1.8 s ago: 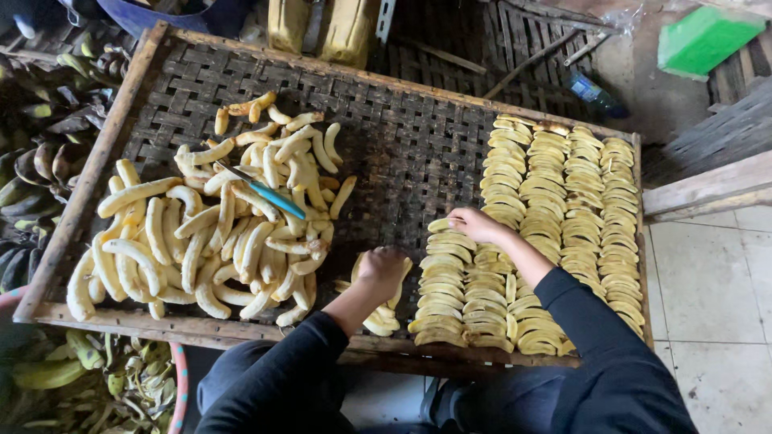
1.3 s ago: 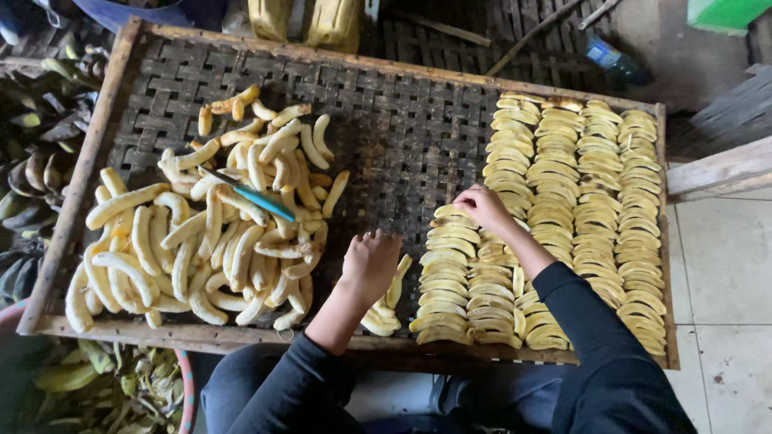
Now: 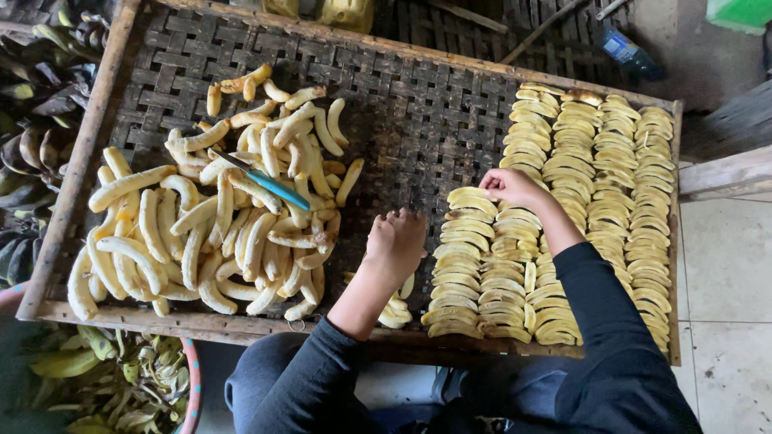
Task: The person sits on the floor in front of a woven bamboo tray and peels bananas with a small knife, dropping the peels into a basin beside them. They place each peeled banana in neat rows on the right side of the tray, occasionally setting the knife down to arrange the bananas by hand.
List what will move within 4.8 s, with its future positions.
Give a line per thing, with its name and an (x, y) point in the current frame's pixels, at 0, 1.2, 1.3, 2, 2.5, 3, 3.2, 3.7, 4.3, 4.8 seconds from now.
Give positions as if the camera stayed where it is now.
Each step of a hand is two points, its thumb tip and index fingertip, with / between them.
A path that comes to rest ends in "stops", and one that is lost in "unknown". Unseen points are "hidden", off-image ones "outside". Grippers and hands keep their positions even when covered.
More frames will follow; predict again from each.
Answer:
curved banana slice: hidden (430, 214) (438, 187) (476, 182) (476, 183) (476, 183) (476, 183) (476, 183) (476, 183) hidden
curved banana slice: hidden hidden hidden hidden hidden (433, 193) (471, 167) (475, 169) stops
left hand: (422, 252)/(414, 222) (421, 246)/(411, 211) (422, 245)/(411, 213) (424, 247)/(413, 218) (408, 236)/(401, 208) (420, 240)/(407, 210) stops
right hand: (471, 192)/(467, 185) (426, 205)/(423, 203) (451, 182)/(445, 176) (483, 179)/(474, 169) (380, 250)/(383, 238) (419, 194)/(416, 186) (472, 165)/(472, 151) (474, 175)/(467, 157) (403, 243)/(409, 240) (425, 194)/(423, 189)

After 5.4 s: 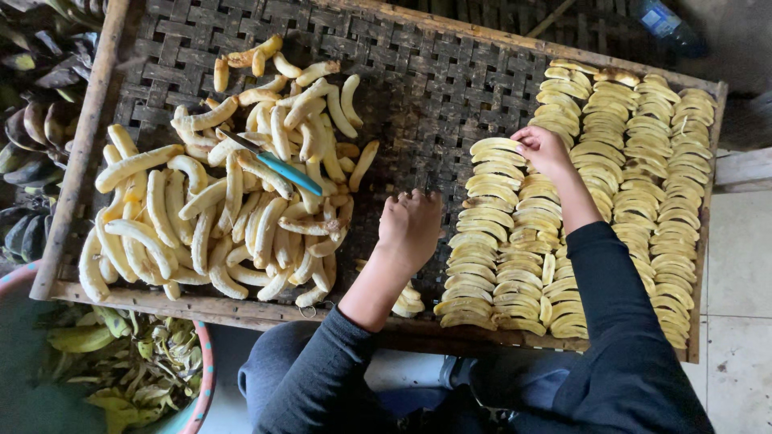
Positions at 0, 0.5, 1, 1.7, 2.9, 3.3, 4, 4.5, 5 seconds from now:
left hand: (440, 233)/(427, 204) (410, 209)/(408, 188) (425, 217)/(414, 191) (432, 222)/(415, 198) (423, 217)/(413, 194) (433, 219)/(415, 187) (433, 222)/(418, 197) stops
right hand: (505, 140)/(501, 129) (400, 224)/(394, 217) (416, 219)/(402, 206) (502, 121)/(503, 113) (376, 252)/(372, 245) (406, 192)/(404, 183) (382, 305)/(378, 285) (379, 291)/(379, 276) (490, 102)/(491, 91)

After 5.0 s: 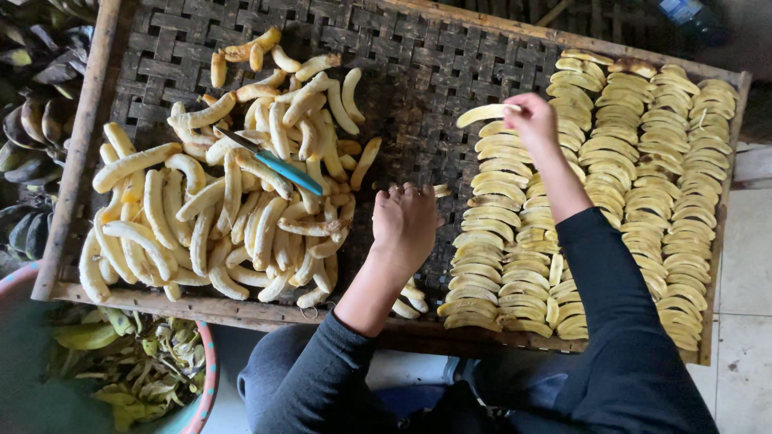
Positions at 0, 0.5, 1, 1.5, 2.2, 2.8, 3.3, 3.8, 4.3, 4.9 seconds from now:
curved banana slice: (486, 112) (513, 113) (513, 113) (513, 113) (513, 113) (513, 113) (513, 113) hidden hidden hidden
curved banana slice: hidden hidden hidden (437, 184) (512, 98) (519, 97) stops
curved banana slice: hidden hidden hidden (416, 291) (416, 291) (416, 291) (456, 187) (491, 95) (521, 85) (527, 84)
left hand: (436, 220)/(419, 197) (435, 218)/(418, 194) (434, 217)/(417, 194) (433, 213)/(412, 189) (430, 219)/(410, 193) (433, 221)/(415, 199) (434, 223)/(414, 196) (428, 222)/(409, 195) (423, 226)/(406, 198) (438, 189)/(441, 176)
right hand: (495, 100)/(496, 89) (542, 100)/(538, 90) (400, 298)/(396, 284) (442, 179)/(433, 179) (518, 91)/(513, 81) (417, 295)/(397, 282) (402, 304)/(408, 298) (491, 97)/(487, 90) (539, 66)/(528, 60) (380, 315)/(377, 295)

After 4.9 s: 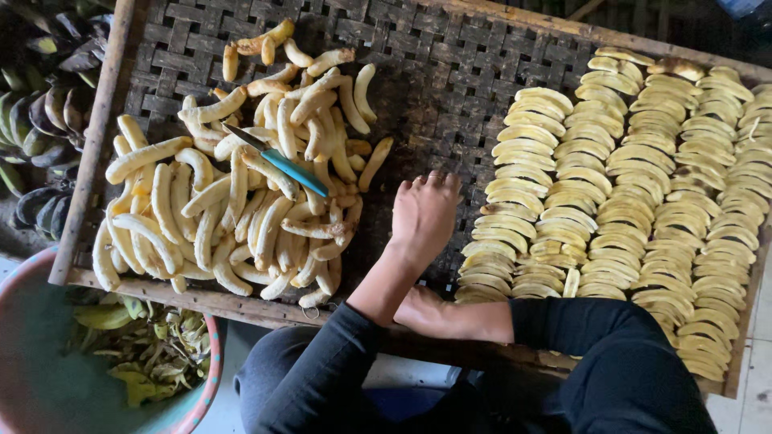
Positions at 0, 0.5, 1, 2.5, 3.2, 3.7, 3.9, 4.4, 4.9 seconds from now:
curved banana slice: (396, 308) (390, 304) (524, 81) hidden (550, 81) (550, 81) (550, 81) hidden hidden
short banana slice: (444, 194) (446, 193) (450, 193) (519, 71) (545, 66) stops
left hand: (445, 199)/(449, 186) (447, 182)/(435, 164) (441, 215)/(436, 187) (459, 116)/(455, 111) (459, 120)/(455, 113) (456, 106)/(451, 99) (464, 85)/(460, 78) (392, 207)/(390, 188) (226, 182)/(219, 171)
right hand: (382, 317)/(382, 296) (407, 307)/(396, 292) (520, 92)/(520, 87) (538, 67)/(529, 57) (560, 57)/(553, 49) (627, 44)/(642, 12) (645, 56)/(656, 27) (528, 168)/(523, 167) (353, 175)/(337, 157)

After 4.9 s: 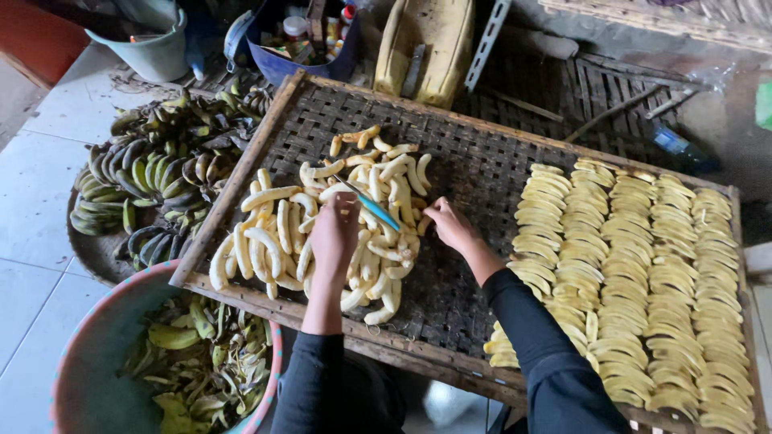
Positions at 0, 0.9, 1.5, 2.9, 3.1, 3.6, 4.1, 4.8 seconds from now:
small knife with turquoise handle: (369, 205) (368, 201) (345, 273) (425, 267) (434, 267) (455, 247) (464, 223) (494, 204)
long peeled banana: hidden hidden hidden (386, 214) (398, 214) (428, 220) (451, 229) (476, 238)
left hand: (357, 204)/(352, 199) (275, 182)/(266, 182) (206, 234)/(198, 233) (344, 188)/(362, 179) (355, 186)/(375, 176) (388, 186)/(408, 179) (413, 191)/(436, 190) (451, 201)/(477, 189)
right hand: (426, 216)/(416, 205) (373, 216)/(380, 203) (356, 278)/(343, 271) (428, 275)/(422, 248) (436, 270)/(431, 242) (451, 250)/(448, 222) (464, 229)/(457, 203) (503, 214)/(515, 189)

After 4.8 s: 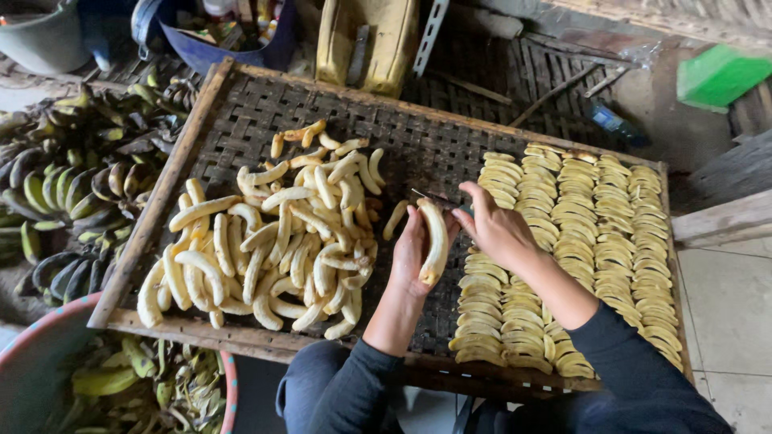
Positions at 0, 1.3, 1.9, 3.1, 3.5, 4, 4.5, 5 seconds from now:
small knife with turquoise handle: (452, 205) (515, 118) (517, 122) (551, 122) (468, 146) (369, 132) (305, 116) (275, 138)
long peeled banana: (437, 240) (452, 210) (449, 218) (507, 134) stops
left hand: (409, 207)/(435, 192) (444, 180)/(449, 172) (436, 188)/(440, 184) (426, 183)/(402, 184) (440, 191)/(430, 189) (353, 192)/(344, 195) (296, 208)/(289, 211) (299, 208)/(294, 210)
right hand: (462, 215)/(472, 188) (500, 120)/(501, 119) (505, 121)/(504, 124) (542, 119)/(542, 115) (460, 151)/(457, 148) (353, 132)/(355, 128) (298, 129)/(310, 113) (283, 140)/(268, 137)

